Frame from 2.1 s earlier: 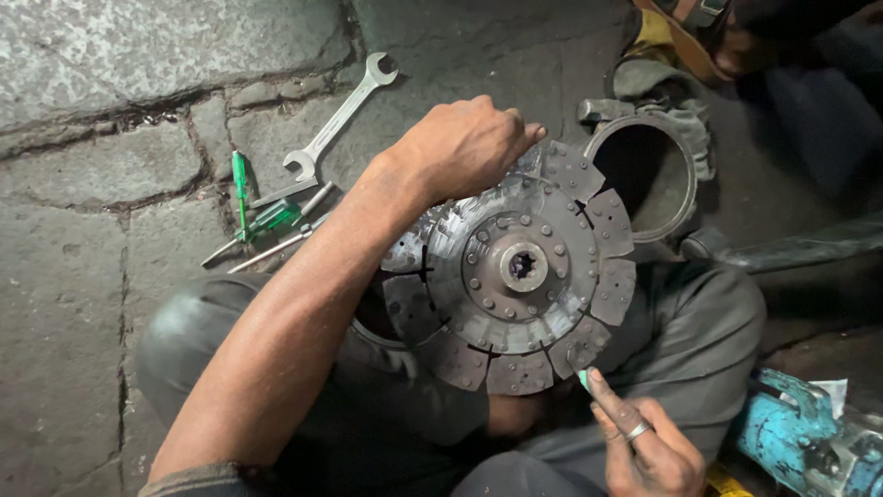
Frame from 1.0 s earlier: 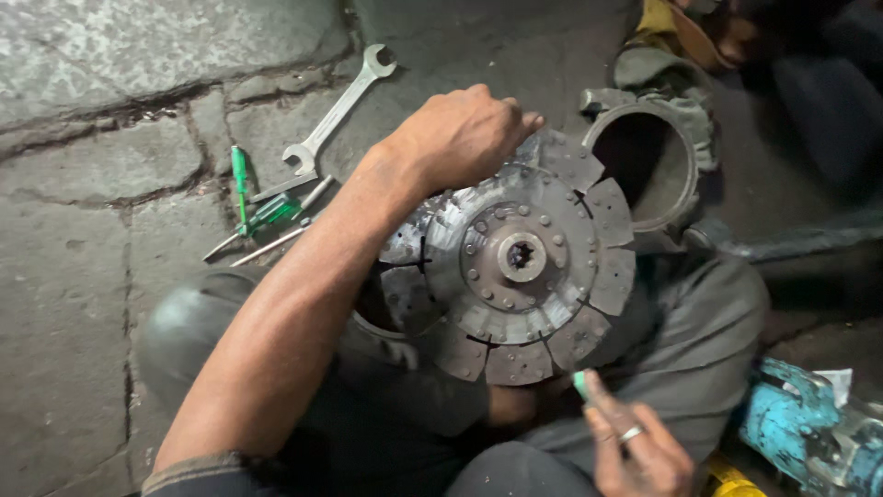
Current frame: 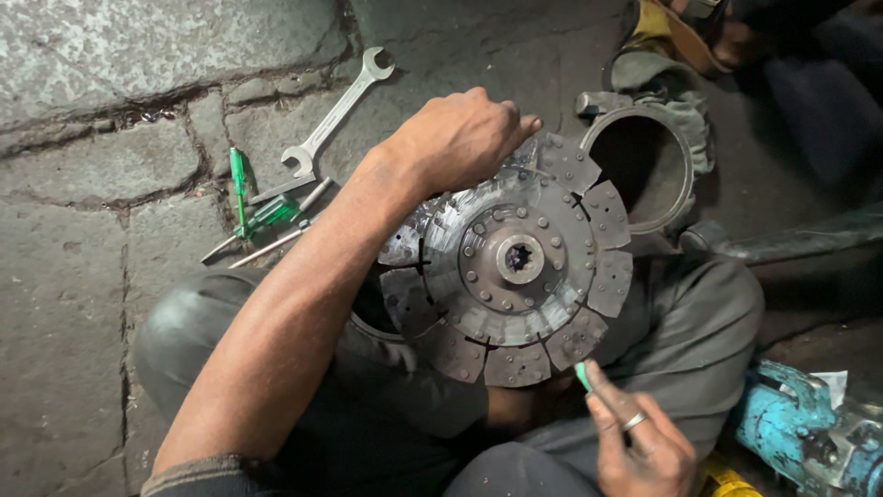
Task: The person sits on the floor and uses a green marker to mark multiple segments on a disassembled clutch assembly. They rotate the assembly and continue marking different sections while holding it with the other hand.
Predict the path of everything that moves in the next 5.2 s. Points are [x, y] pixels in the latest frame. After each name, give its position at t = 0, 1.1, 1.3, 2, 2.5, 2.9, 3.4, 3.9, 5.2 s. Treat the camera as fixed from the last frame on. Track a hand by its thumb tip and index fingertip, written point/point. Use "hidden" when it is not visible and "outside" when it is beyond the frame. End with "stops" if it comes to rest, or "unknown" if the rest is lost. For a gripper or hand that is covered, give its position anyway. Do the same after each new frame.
green-handled marking blade: [588, 382] [587, 377] [582, 378] [583, 371] [584, 368] [607, 360] [609, 358] [607, 355] [601, 375]
right hand: [594, 401]/[594, 369] [597, 399]/[593, 367] [594, 394]/[591, 360] [592, 393]/[589, 358] [592, 386]/[591, 354] [613, 377]/[611, 340] [616, 379]/[612, 346] [614, 378]/[608, 346] [615, 384]/[610, 354]

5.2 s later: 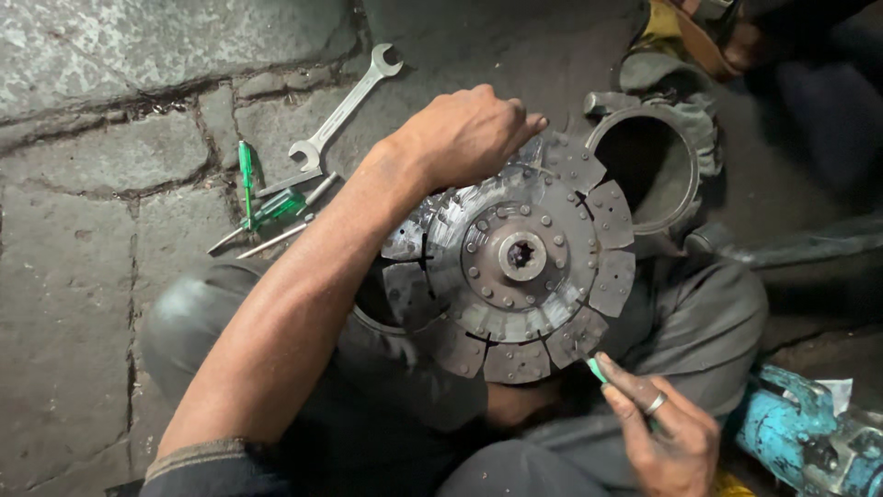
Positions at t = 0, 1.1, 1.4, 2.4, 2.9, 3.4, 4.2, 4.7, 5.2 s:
green-handled marking blade: [602, 376] [616, 376] [592, 395] [605, 356] [603, 347] [594, 345] [590, 347] [559, 347] [561, 349]
left hand: [540, 122]/[500, 142] [538, 124]/[499, 138] [545, 126]/[503, 142] [479, 130]/[445, 141] [477, 126]/[443, 144] [474, 121]/[442, 138] stops
right hand: [616, 385]/[611, 354] [628, 391]/[627, 363] [606, 406]/[601, 377] [611, 381]/[616, 341] [604, 376]/[616, 330] [596, 373]/[604, 329] [591, 377]/[599, 334] [571, 393]/[560, 332] [572, 388]/[562, 333]

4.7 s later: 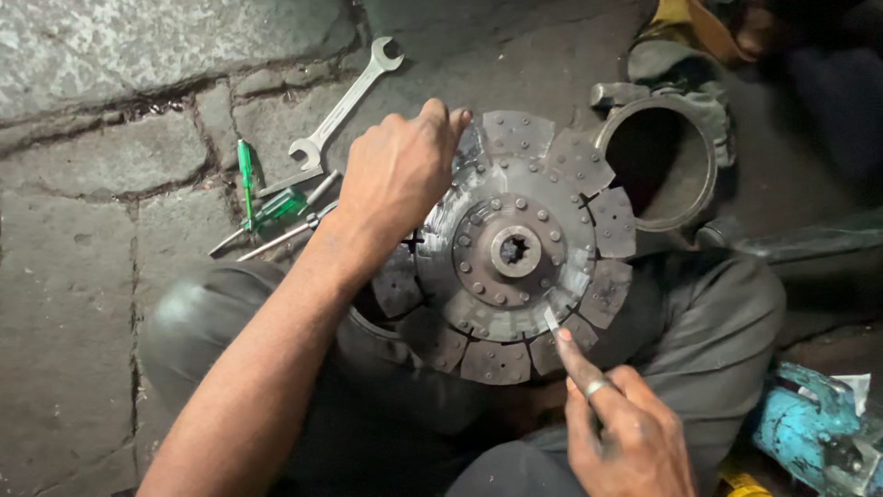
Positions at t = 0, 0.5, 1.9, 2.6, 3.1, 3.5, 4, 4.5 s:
green-handled marking blade: [563, 344] [565, 346] [590, 344] [554, 349] [529, 361] [513, 364] [535, 353] [545, 326]
right hand: [576, 392]/[563, 329] [577, 386]/[566, 329] [584, 361]/[586, 313] [557, 369]/[555, 327] [533, 385]/[532, 343] [516, 388]/[516, 347] [573, 384]/[530, 324] [598, 355]/[520, 300]

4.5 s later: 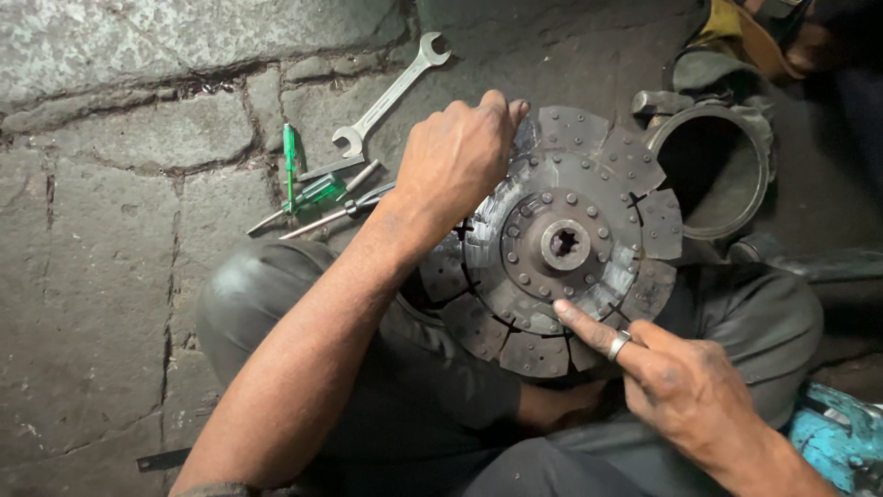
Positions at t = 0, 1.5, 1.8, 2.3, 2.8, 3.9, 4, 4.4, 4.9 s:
green-handled marking blade: [579, 333] [561, 339] [548, 340] [559, 352] [560, 350] [546, 334] [562, 336] [542, 335] [543, 334]
right hand: [631, 366]/[557, 305] [559, 366]/[570, 308] [548, 369]/[573, 315] [551, 373]/[564, 327] [547, 372]/[567, 321] [539, 358]/[562, 305] [547, 355]/[566, 302] [535, 360]/[560, 303] [541, 358]/[560, 303]

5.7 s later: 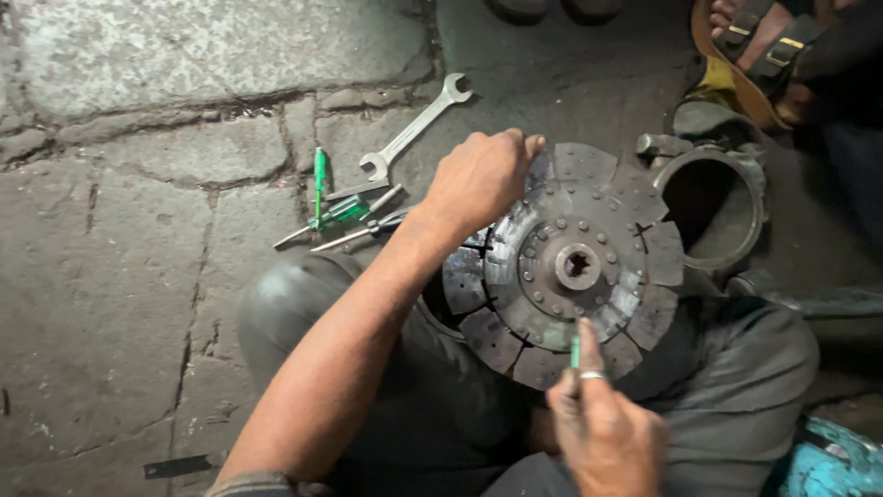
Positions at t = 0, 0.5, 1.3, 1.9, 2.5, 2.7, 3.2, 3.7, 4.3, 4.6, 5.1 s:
green-handled marking blade: [575, 352] [577, 350] [601, 361] [596, 362] [599, 348] [603, 334] [591, 348] [579, 350] [582, 363] [579, 362] [589, 348]
left hand: [538, 140]/[512, 159] [538, 138]/[511, 160] [538, 139]/[507, 162] [529, 138]/[499, 160] stops
right hand: [564, 369]/[580, 319] [565, 364]/[580, 316] [601, 379]/[610, 329] [610, 392]/[603, 350] [618, 370]/[603, 334] [617, 365]/[599, 323] [610, 369]/[600, 335] [589, 385]/[585, 337] [593, 401]/[594, 356] [596, 392]/[592, 345] [611, 382]/[606, 339]

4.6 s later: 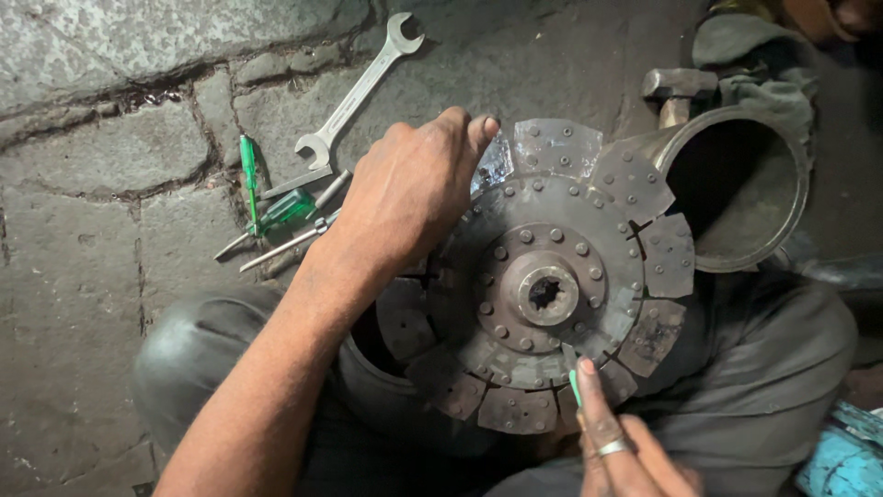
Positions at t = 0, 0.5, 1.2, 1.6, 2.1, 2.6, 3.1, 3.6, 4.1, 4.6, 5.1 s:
green-handled marking blade: [575, 387] [585, 380] [598, 363] [589, 370] [589, 361] [572, 371] [592, 360] [584, 379] [609, 394] [636, 402] [631, 358]
left hand: [487, 123]/[455, 149] [489, 122]/[454, 150] [489, 121]/[454, 152] [491, 119]/[458, 149] [489, 119]/[453, 153] [489, 119]/[457, 148] [489, 119]/[457, 148] [491, 120]/[457, 151] [496, 118]/[461, 139] [507, 124]/[466, 148] [510, 122]/[465, 133]
right hand: [594, 423]/[591, 368] [610, 423]/[605, 373] [601, 397]/[589, 348] [585, 407]/[584, 367] [594, 399]/[589, 348] [601, 396]/[576, 346] [593, 398]/[586, 350] [583, 412]/[593, 377] [627, 419]/[616, 377] [637, 390]/[632, 360] [649, 383]/[642, 357]

